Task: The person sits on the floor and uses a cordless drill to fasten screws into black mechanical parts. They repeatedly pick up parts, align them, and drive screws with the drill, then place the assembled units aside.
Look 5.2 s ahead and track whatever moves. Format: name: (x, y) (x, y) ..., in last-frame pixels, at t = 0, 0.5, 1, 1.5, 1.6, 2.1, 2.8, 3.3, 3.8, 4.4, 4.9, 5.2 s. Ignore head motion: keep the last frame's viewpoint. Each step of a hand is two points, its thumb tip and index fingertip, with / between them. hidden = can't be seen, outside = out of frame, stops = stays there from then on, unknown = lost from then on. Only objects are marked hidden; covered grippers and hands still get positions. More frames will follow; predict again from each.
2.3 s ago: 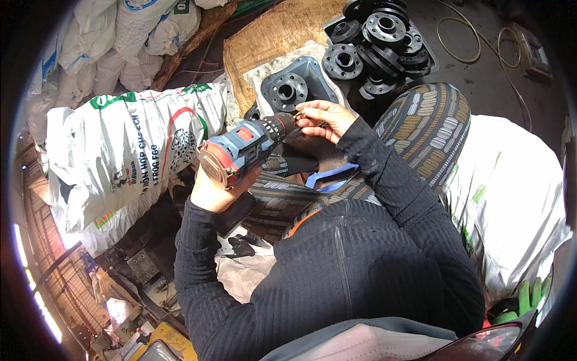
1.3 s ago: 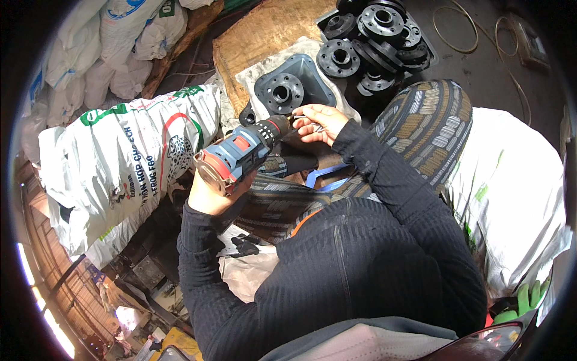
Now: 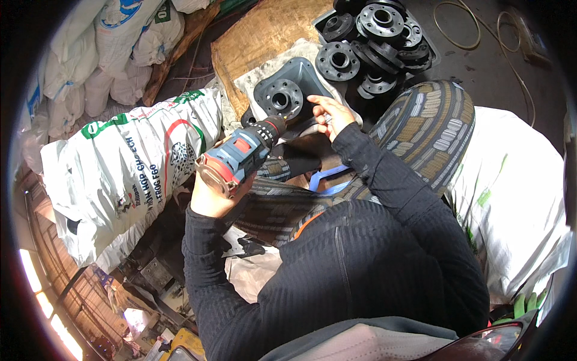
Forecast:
blue and red cordless drill: (238, 153) (251, 130) (251, 127) (250, 127) (251, 128) (246, 130) (255, 122) (265, 123) (249, 130) (234, 164) (240, 175) (255, 189)
left hand: (246, 173)/(241, 151) (254, 151)/(255, 132) (256, 152)/(251, 125) (254, 153)/(252, 129) (254, 151)/(252, 127) (257, 154)/(252, 128) (254, 146)/(253, 121) (258, 145)/(262, 111) (258, 149)/(257, 134) (255, 184)/(249, 176) (248, 193)/(246, 167) (257, 199)/(251, 164)
right hand: (319, 100)/(308, 101) (304, 93)/(304, 95) (301, 95)/(301, 96) (300, 96)/(300, 95) (301, 94)/(302, 92) (297, 110)/(296, 105) (301, 97)/(302, 94) (297, 97)/(299, 101) (304, 90)/(301, 90) (307, 109)/(294, 109) (299, 125)/(291, 130) (297, 127)/(286, 133)

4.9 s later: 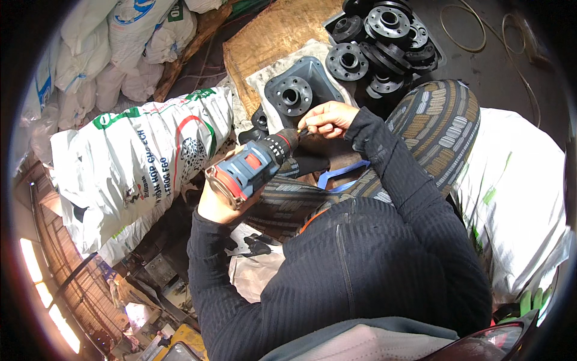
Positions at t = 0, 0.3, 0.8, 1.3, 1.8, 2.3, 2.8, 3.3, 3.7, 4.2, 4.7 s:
blue and red cordless drill: (250, 166) (264, 181) (239, 114) (251, 90) (257, 91) (251, 172) (292, 219) stops
black square horn with flange: (299, 90) (299, 90) (298, 90) (300, 90) (299, 94) (298, 92) (307, 93) (269, 98) (235, 113) stops
black round flange with holes: (347, 61) (347, 61) (347, 61) (347, 61) (347, 61) (347, 61) (347, 61) (348, 57) (360, 53) (368, 56) (353, 47)
left hand: (257, 185)/(256, 159) (265, 191)/(260, 156) (253, 135)/(243, 113) (245, 113)/(252, 94) (255, 109)/(262, 90) (260, 192)/(247, 156) (280, 127)/(276, 115) (236, 109)/(237, 111) (76, 225)/(70, 227) (76, 200)/(75, 200) (88, 178)/(67, 175)
right hand: (308, 120)/(300, 126) (306, 123)/(295, 128) (310, 91)/(312, 91) (304, 99)/(311, 102) (306, 102)/(310, 104) (309, 92)/(316, 89) (348, 63)/(355, 56) (347, 55)/(356, 53) (352, 40)/(360, 39) (371, 45)/(378, 45) (374, 39)/(375, 36)

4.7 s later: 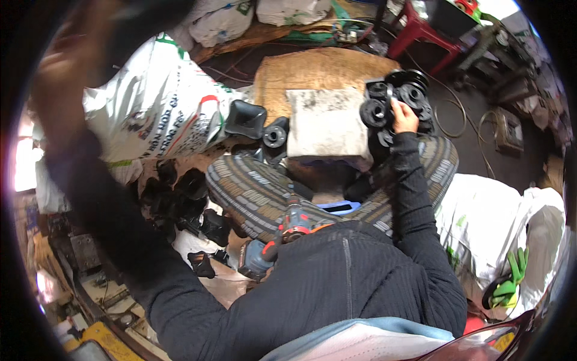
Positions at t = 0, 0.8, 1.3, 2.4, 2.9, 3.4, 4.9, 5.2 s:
blue and red cordless drill: (291, 226) (291, 226) (291, 226) (291, 226) (291, 226) (291, 226) (295, 175) (282, 144)
black square horn: (144, 23) (330, 125) stops
black round flange with holes: (390, 106) (333, 118) stops
handful of small screws: hidden hidden (316, 151) (348, 157) (346, 156) (344, 158) hidden hidden
left hand: (225, 18)/outside (306, 162)/(307, 151) (313, 150)/(316, 145) (332, 150)/(335, 150) (323, 133)/(324, 133) (279, 227)/(284, 206) (299, 189)/(298, 165) (295, 165)/(286, 158)
right hand: (406, 107)/(406, 106) (337, 126)/(337, 124) (325, 154)/(330, 151) (357, 132)/(345, 139) (347, 130)/(325, 130) (329, 144)/(326, 148) (334, 139)/(326, 141) (348, 134)/(341, 138)

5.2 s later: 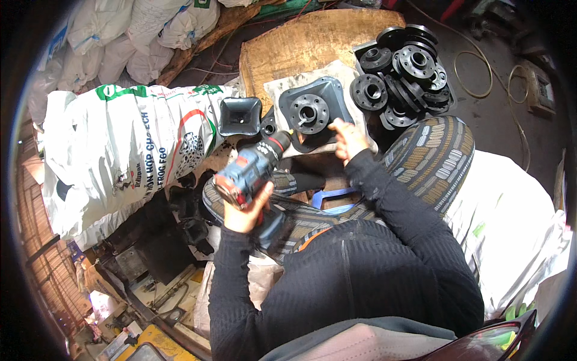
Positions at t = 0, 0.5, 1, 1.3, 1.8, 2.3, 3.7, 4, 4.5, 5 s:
blue and red cordless drill: (248, 171) (248, 129) (250, 111) (251, 110) (255, 105) (262, 113) (263, 190) (261, 192) (253, 175) (259, 139)
left hand: (269, 189)/(259, 181) (262, 149)/(252, 132) (256, 132)/(252, 120) (253, 131)/(249, 124) (263, 129)/(249, 103) (266, 136)/(258, 114) (274, 211)/(268, 198) (271, 213)/(267, 200) (265, 197)/(258, 175) (260, 165)/(258, 142)
right hand: (334, 124)/(329, 128) (321, 114)/(326, 119) (315, 104)/(316, 110) (312, 105)/(314, 111) (316, 113)/(323, 118) (320, 117)/(327, 124) (331, 146)/(321, 137) (328, 147)/(320, 143) (332, 137)/(325, 140) (326, 116)/(327, 120)

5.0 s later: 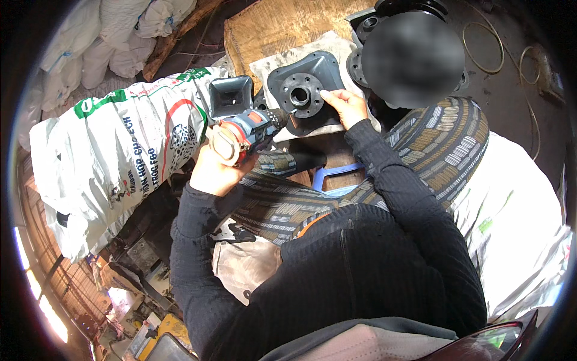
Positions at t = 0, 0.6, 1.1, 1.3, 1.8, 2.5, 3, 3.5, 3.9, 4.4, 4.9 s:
blue and red cordless drill: (245, 134) (259, 131) (257, 145) (284, 199) (271, 209) (256, 196) (263, 145) (283, 120) (289, 118) (277, 158) (271, 199)
handful of small screws: hidden hidden hidden (357, 113) (337, 131) hidden hidden hidden hidden (342, 97) hidden
left hand: (250, 159)/(246, 134) (256, 162)/(253, 124) (266, 166)/(253, 143) (292, 204)/(290, 185) (287, 209)/(280, 197) (270, 205)/(265, 195) (274, 165)/(262, 138) (273, 152)/(271, 125) (281, 147)/(281, 119) (288, 177)/(277, 148) (284, 200)/(276, 178)
right hand: (322, 95)/(324, 97) (322, 99)/(322, 103) (331, 85)/(326, 90) (365, 78)/(342, 81) (346, 105)/(323, 111) (326, 121)/(319, 123) (331, 94)/(328, 98) (315, 92)/(318, 101) (317, 94)/(319, 104) (350, 78)/(328, 81) (332, 117)/(322, 91)

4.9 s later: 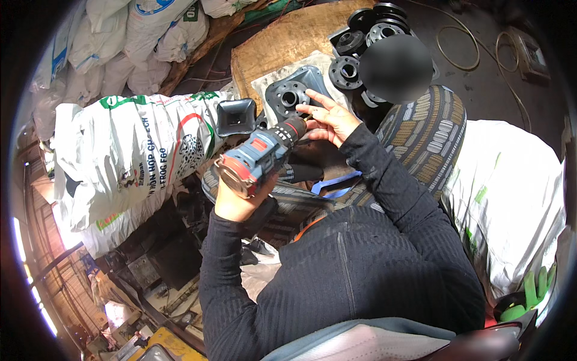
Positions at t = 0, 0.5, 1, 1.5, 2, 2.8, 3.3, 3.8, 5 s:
blue and red cordless drill: (257, 158) (243, 159) (235, 152) (244, 97) (256, 88) (244, 146) (284, 225) stops
black square horn: (298, 95) (298, 95) (298, 95) (298, 95) (303, 90) (299, 95) (292, 109) (242, 107) (231, 119)
black round flange with holes: (290, 98) (290, 98) (290, 98) (290, 104) (291, 103) (290, 97) (287, 100) (249, 134) hidden
black round flange with holes: (346, 73) (346, 73) (346, 73) (346, 73) (346, 73) (346, 73) (350, 69) (377, 62) (386, 57)
left hand: (273, 177)/(267, 156) (257, 186)/(251, 166) (248, 177)/(245, 162) (254, 121)/(248, 105) (258, 111)/(256, 96) (256, 167)/(251, 139) (275, 162)/(263, 129) (245, 114)/(219, 100) unknown
right hand: (315, 111)/(309, 94) (312, 134)/(294, 111) (311, 113)/(294, 123) (301, 102)/(307, 101) (299, 104)/(305, 105) (316, 88)/(323, 79) (348, 67)/(354, 64) (389, 58)/(384, 59) (399, 51)/(391, 45)

